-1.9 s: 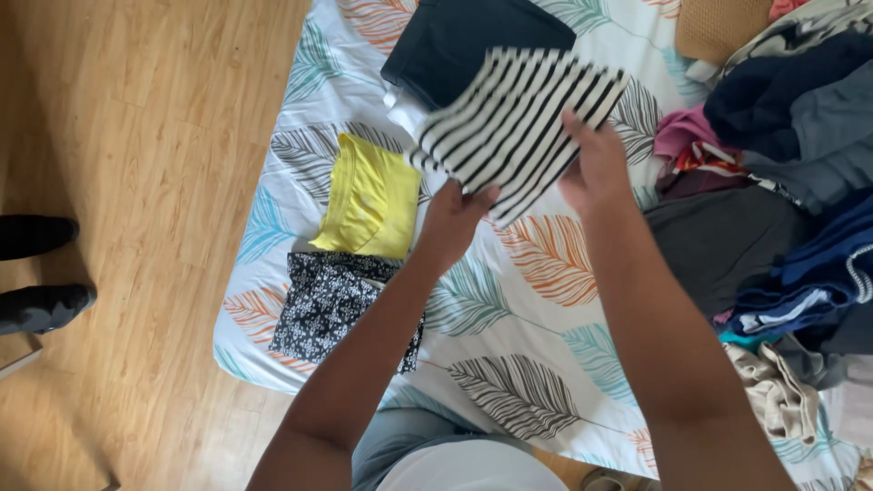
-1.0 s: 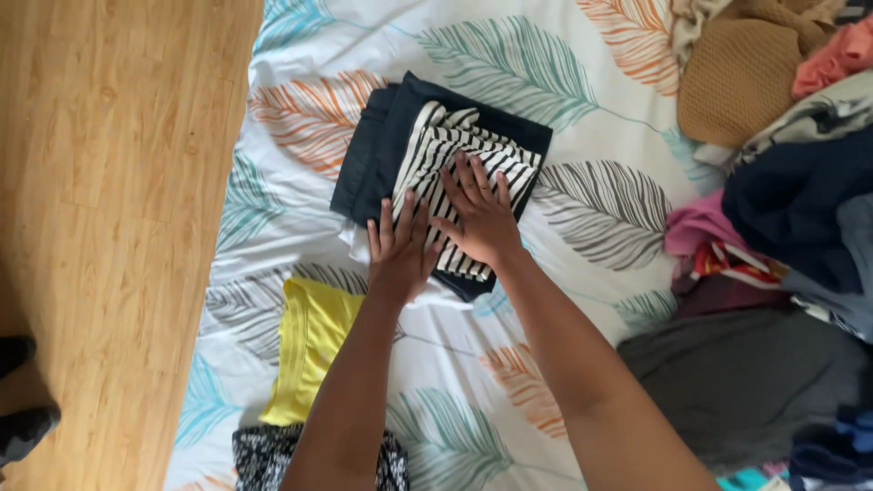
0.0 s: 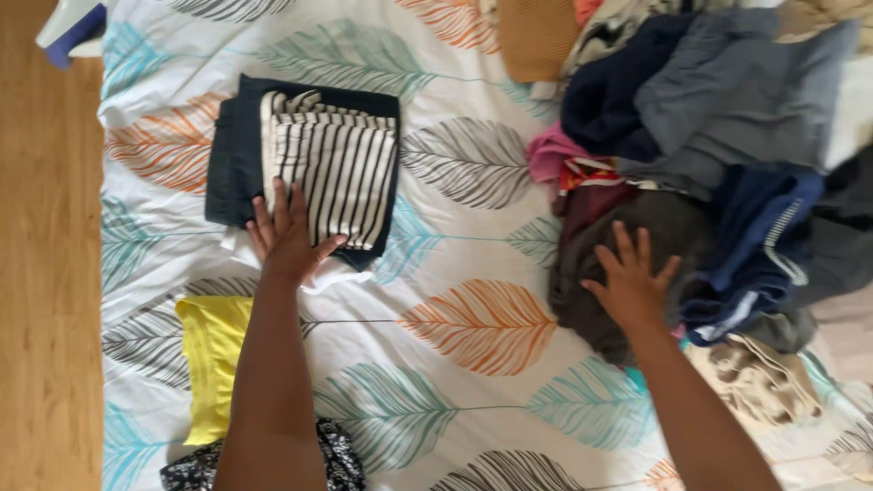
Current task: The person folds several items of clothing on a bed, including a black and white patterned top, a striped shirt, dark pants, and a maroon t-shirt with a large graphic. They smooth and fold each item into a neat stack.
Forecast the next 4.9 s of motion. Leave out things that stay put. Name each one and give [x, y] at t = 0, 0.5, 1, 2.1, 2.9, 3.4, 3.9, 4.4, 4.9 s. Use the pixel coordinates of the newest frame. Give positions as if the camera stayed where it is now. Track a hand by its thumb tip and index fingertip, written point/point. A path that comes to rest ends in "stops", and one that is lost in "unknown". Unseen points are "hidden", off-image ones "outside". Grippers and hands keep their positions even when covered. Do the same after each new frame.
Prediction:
dark gray pants: [630, 270] [610, 312] [555, 431] [671, 368] outside outside outside outside [543, 469]
left hand: [344, 240]/[297, 185] [493, 376]/[461, 330] [503, 449]/[500, 404] [514, 340]/[514, 340] outside/[672, 379] [614, 440]/[619, 414] [458, 428]/[454, 432] outside/[254, 476] [146, 488]/[169, 449]
right hand: [588, 287]/[597, 252] [540, 325]/[550, 320] [533, 456]/[539, 445] [701, 388]/[739, 402] [723, 413]/[719, 409] outside/[622, 403] [520, 478]/[506, 444] [554, 474]/[554, 442] [735, 407]/[745, 395]

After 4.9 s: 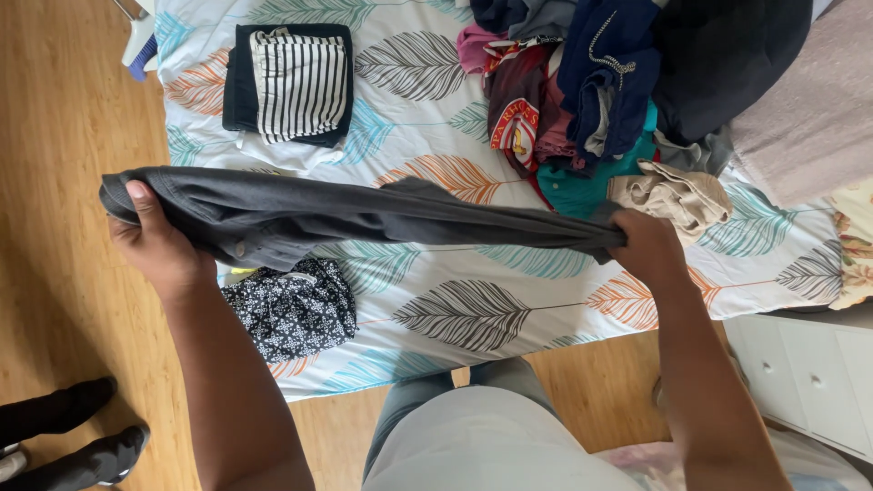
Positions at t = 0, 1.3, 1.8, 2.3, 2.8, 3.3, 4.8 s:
dark gray pants: [362, 215] [442, 258] [460, 235] [473, 246] [483, 259] [482, 265] [458, 251]
left hand: [129, 190]/[147, 194] [283, 228]/[278, 218] [292, 198]/[279, 185] [304, 211]/[298, 204] [310, 281]/[300, 277] [324, 272]/[295, 283] [255, 241]/[244, 237]
right hand: [613, 245]/[618, 232] [637, 317]/[638, 316] [676, 292]/[666, 276] [675, 276]/[668, 265] [637, 317]/[641, 300] [653, 307]/[634, 325] [641, 300]/[637, 297]

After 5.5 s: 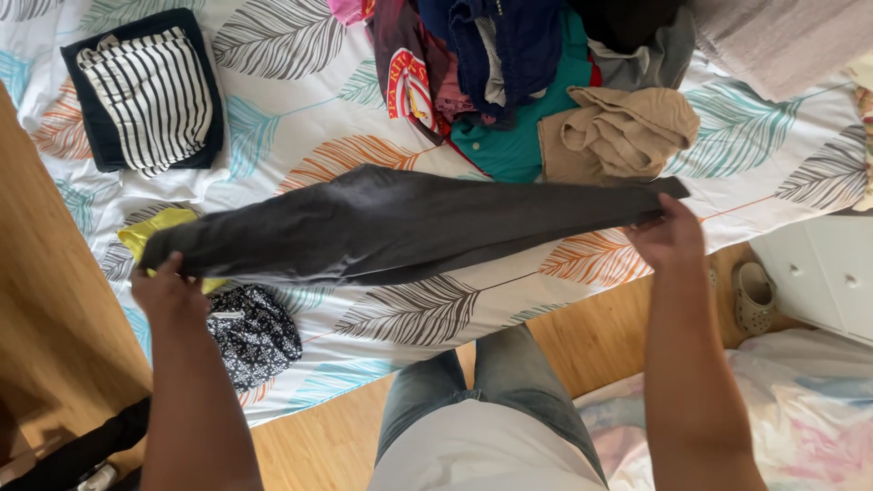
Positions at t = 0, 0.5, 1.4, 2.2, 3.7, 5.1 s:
dark gray pants: [406, 225] [423, 214] [435, 206] [434, 228] [392, 238] [393, 207]
left hand: [173, 248]/[146, 252] [191, 282]/[159, 284] [382, 230]/[388, 216] [359, 177]/[352, 145] [501, 223]/[521, 237] [514, 259]/[501, 204]
right hand: [663, 195]/[660, 198] [644, 265]/[636, 267] [668, 234]/[688, 241] [675, 276]/[687, 285] [500, 312]/[501, 294] [546, 253]/[552, 259]

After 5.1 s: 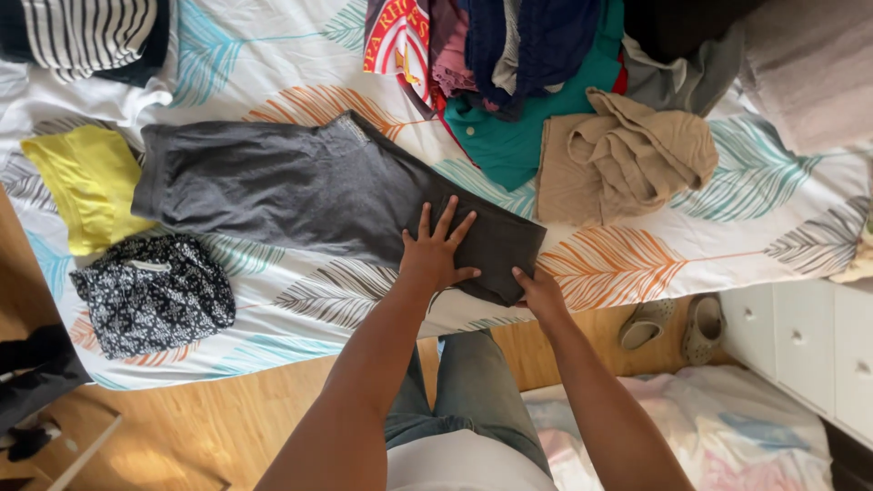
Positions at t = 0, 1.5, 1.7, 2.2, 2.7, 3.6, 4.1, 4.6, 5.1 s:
dark gray pants: [355, 194] [399, 225] [403, 226] [407, 222] [483, 245] [428, 233] [422, 229] [424, 231] [376, 236]
left hand: [477, 276]/[473, 213] [459, 239]/[454, 221] [456, 231]/[450, 216] [453, 256]/[449, 216] [511, 286]/[509, 244] [444, 249]/[434, 235] [399, 231]/[381, 223] [406, 227]/[391, 222] [402, 226]/[391, 222]
right hand: [513, 269]/[519, 273] [518, 265]/[523, 261] [518, 264]/[539, 255] [518, 253]/[535, 250] [603, 286]/[627, 279] [495, 270]/[517, 247] [475, 257]/[504, 244] [455, 263]/[484, 236] [402, 265]/[409, 215]

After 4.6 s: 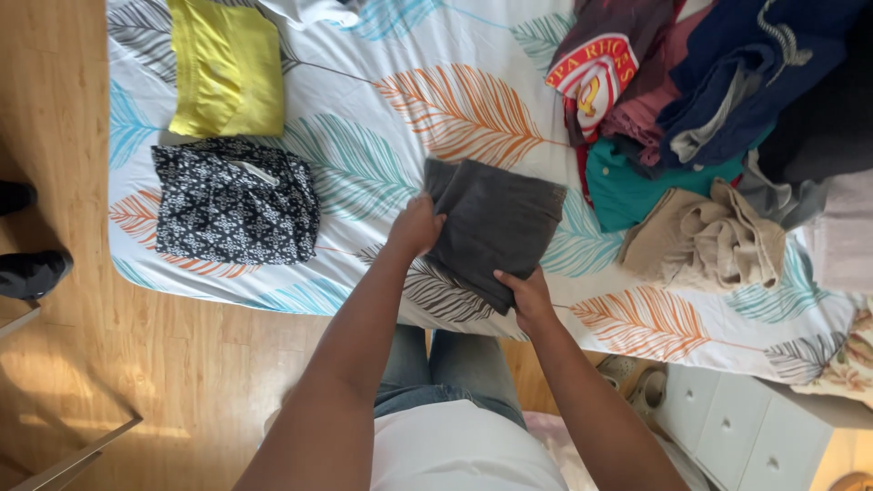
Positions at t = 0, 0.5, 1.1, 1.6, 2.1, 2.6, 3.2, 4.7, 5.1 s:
dark gray pants: [491, 229] [470, 220] outside outside outside stops
maroon graphic t-shirt: [600, 71] [600, 71] [600, 71] [600, 71] [600, 71] [611, 7] [658, 96] [628, 295] [525, 271]
left hand: [444, 216]/[427, 207] [448, 215]/[433, 207] outside outside outside [451, 224]/[448, 180] [542, 244]/[542, 174] [523, 198]/[536, 201] [482, 235]/[482, 202]
right hand: [494, 267]/[519, 251] [465, 254]/[486, 210] outside [320, 34]/outside [437, 99]/[444, 51] [569, 115]/[586, 79] [634, 147]/[640, 131] [786, 219]/[796, 189] [531, 260]/[546, 258]

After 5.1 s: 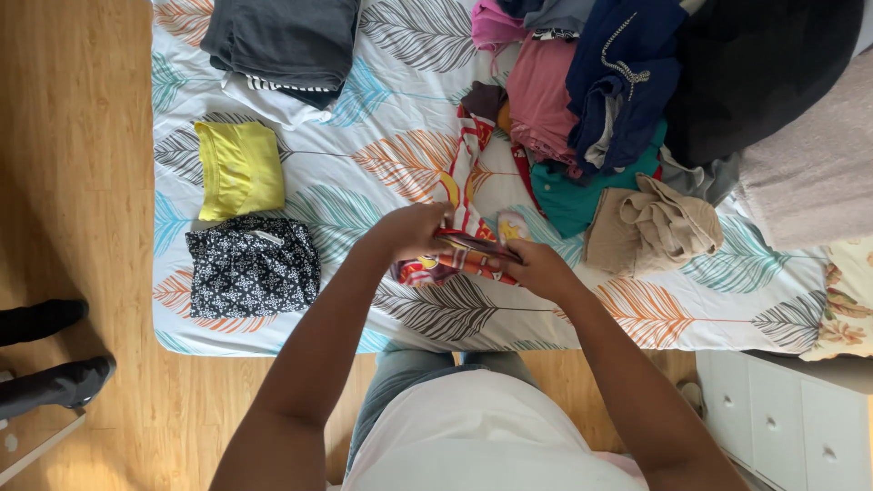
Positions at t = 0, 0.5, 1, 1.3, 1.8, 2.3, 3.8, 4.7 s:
maroon graphic t-shirt: [464, 239] [472, 252] [517, 197] [437, 171] [467, 221] [531, 218] [469, 230] [449, 219]
left hand: [450, 251]/[448, 227] [445, 241]/[439, 238] [438, 202]/[448, 180] [491, 209]/[492, 206] [474, 246]/[469, 211] [465, 194]/[454, 180] [407, 206]/[406, 207] [325, 163]/[331, 164]
right hand: [495, 268]/[507, 267] [510, 229]/[505, 226] [584, 199]/[582, 199] [477, 261]/[512, 195] [531, 221]/[534, 233] [616, 183]/[607, 198] [553, 218]/[573, 224] [596, 200]/[585, 203]

